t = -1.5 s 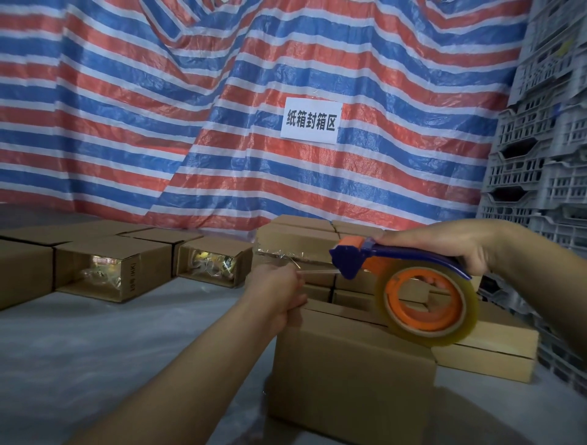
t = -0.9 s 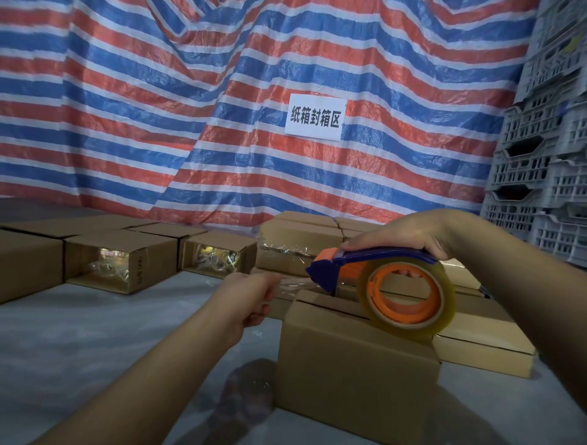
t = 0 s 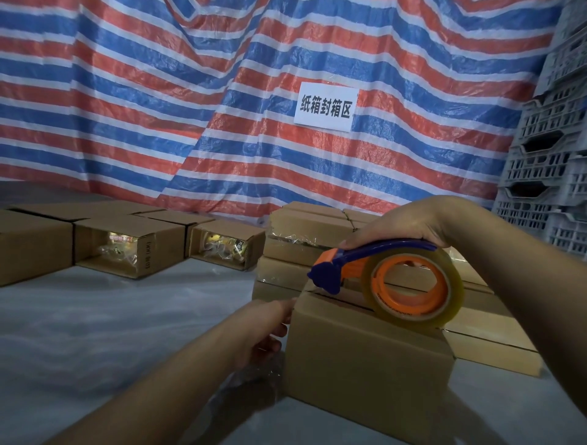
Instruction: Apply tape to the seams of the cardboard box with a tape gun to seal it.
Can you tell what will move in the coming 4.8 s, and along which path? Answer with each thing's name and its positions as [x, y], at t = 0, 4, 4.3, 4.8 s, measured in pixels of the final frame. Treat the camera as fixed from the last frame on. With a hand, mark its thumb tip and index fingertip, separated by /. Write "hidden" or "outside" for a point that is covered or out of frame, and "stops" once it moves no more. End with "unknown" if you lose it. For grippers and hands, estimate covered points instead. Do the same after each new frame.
orange and blue tape gun: [393, 277] [520, 368] [511, 346] [525, 420]
left hand: [299, 302]/[292, 325] [472, 376]/[447, 318] [474, 375]/[463, 315] [469, 375]/[456, 331]
right hand: [340, 248]/[357, 269] [493, 341]/[510, 324] [505, 339]/[554, 348] [483, 354]/[544, 399]

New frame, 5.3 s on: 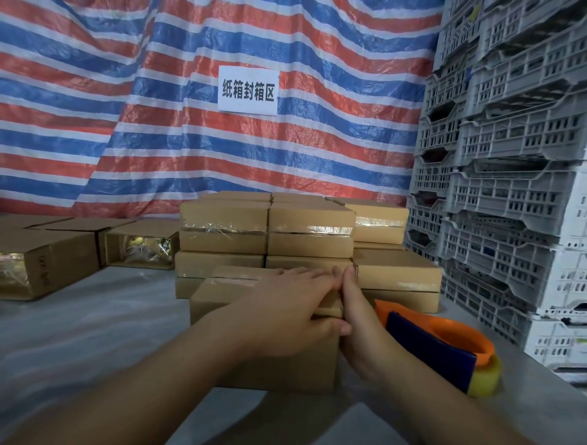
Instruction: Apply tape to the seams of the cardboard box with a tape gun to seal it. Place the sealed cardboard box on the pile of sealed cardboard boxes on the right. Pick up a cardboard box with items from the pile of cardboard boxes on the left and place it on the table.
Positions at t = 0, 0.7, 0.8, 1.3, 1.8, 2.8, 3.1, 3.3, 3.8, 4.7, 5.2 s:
brown cardboard box: [266, 330] [266, 330] [264, 331] [268, 329] [428, 198] [406, 233] [395, 235] [393, 234] [393, 234] [401, 235] [401, 235]
left hand: [351, 324]/[349, 276] [218, 279]/[211, 261] [213, 292]/[220, 288] [217, 299]/[222, 289] [373, 175]/[376, 167] [400, 222]/[372, 199] [383, 219]/[363, 209] [384, 219]/[361, 213] [379, 219]/[360, 216] [288, 168]/[276, 201] [165, 221]/[155, 283]
right hand: [345, 264]/[319, 278] [308, 319]/[339, 266] [305, 323]/[343, 270] [303, 324]/[329, 271] [477, 177]/[464, 177] [429, 202]/[425, 224] [417, 211]/[410, 223] [423, 207]/[410, 221] [431, 209]/[427, 222] [327, 134]/[307, 171] [221, 177]/[199, 220]

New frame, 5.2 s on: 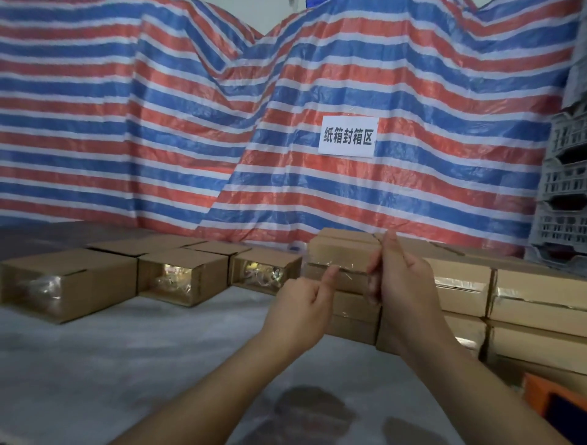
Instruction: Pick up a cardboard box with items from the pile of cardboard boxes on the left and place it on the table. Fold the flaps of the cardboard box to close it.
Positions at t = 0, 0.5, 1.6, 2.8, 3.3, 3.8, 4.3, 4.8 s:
brown cardboard box: [69, 283] [69, 283] [60, 280] [178, 314] [319, 340] [478, 361] [452, 369] [481, 362]
left hand: [336, 264]/[318, 315] [285, 267]/[283, 306] [41, 275]/[62, 259] [235, 282]/[231, 284] [352, 308]/[341, 309] [427, 261]/[422, 288] [398, 332]/[395, 335] [433, 264]/[421, 279]
right hand: [388, 231]/[368, 267] [322, 279]/[315, 283] [98, 276]/[134, 259] [245, 264]/[236, 274] [359, 294]/[349, 307] [470, 322]/[457, 328] [454, 352]/[442, 350] [437, 315]/[444, 329]

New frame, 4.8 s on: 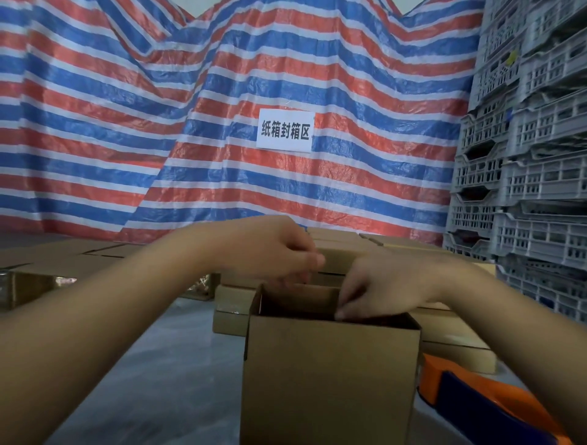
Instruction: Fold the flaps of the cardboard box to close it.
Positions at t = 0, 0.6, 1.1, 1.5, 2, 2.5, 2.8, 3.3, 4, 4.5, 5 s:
orange and blue tape gun: [486, 406] [486, 406] [486, 406] [486, 406] [486, 406] [486, 406] [486, 406] [486, 406] [486, 406] [486, 406] [506, 437]
brown cardboard box: [330, 369] [330, 370] [327, 371] [324, 370] [325, 373] [325, 373] [325, 377] [324, 381] [324, 387] [322, 394] [325, 403]
left hand: [325, 257]/[317, 274] [239, 308]/[254, 290] [279, 331]/[294, 311] [267, 342]/[287, 328] [272, 330]/[287, 327] [259, 325]/[288, 312] [267, 318]/[287, 320] [269, 331]/[263, 267] [276, 320]/[287, 329] [371, 371]/[368, 316] [369, 375]/[372, 317]
right hand: [334, 310]/[341, 324] [404, 312]/[385, 297] [398, 333]/[380, 314] [401, 365]/[395, 301] [387, 343]/[379, 318] [411, 340]/[376, 314] [379, 333]/[362, 322] [374, 365]/[382, 290] [382, 338]/[370, 324] [384, 340]/[373, 324] [454, 362]/[503, 399]

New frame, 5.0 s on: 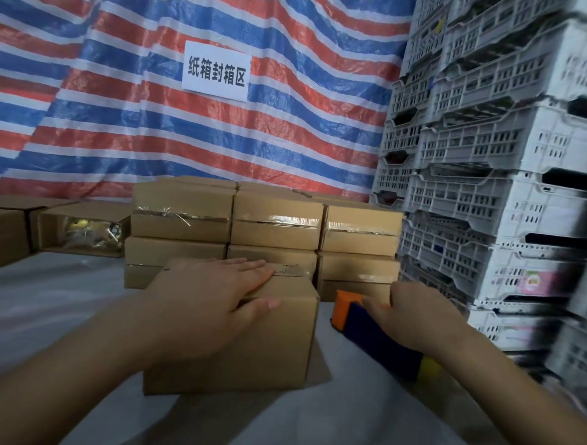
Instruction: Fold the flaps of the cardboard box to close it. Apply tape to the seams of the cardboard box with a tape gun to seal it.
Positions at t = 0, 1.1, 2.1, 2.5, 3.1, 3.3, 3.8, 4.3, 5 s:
orange and blue tape gun: [385, 338] [276, 213] [250, 211] [279, 225] [297, 228] [281, 223] [265, 235] [269, 236] [272, 234]
brown cardboard box: [237, 335] [238, 322] stops
left hand: [274, 300]/[288, 254] [205, 204]/[241, 239] [210, 197]/[222, 207] [194, 225]/[195, 231] [171, 215]/[162, 226] [167, 220]/[167, 227] [141, 257]/[136, 268] [164, 274]/[173, 303] [158, 230]/[153, 259]
right hand: [360, 292]/[393, 317] [286, 175]/[273, 209] [261, 176]/[259, 213] [264, 186]/[269, 218] [271, 199]/[285, 228] [257, 194]/[269, 221] [238, 208]/[256, 233] stops

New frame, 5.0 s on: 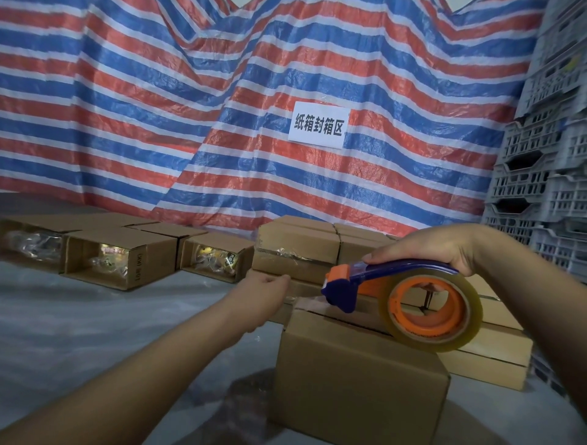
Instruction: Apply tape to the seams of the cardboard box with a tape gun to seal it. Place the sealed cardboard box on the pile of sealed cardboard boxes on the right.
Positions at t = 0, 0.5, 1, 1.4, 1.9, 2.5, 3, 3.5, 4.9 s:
orange and blue tape gun: [408, 298] [452, 307] [511, 357] [554, 353] [551, 394] [576, 405] [532, 433] outside outside
brown cardboard box: [358, 372] [358, 372] [360, 385] [359, 384] [351, 378] [348, 378] [346, 377] [352, 379] [361, 320]
left hand: [287, 272]/[281, 298] [309, 292]/[301, 310] [371, 289]/[345, 285] [419, 371]/[398, 306] [484, 405]/[449, 312] [473, 393]/[470, 338] [471, 393]/[464, 334] [478, 398]/[462, 297] [315, 268]/[318, 273]
right hand: [364, 265]/[369, 286] [396, 270]/[414, 301] [451, 315]/[455, 340] [497, 305]/[507, 339] [496, 345]/[493, 378] [481, 364]/[530, 383] [487, 413]/[542, 443] [489, 308]/[457, 304] [427, 309]/[416, 299]

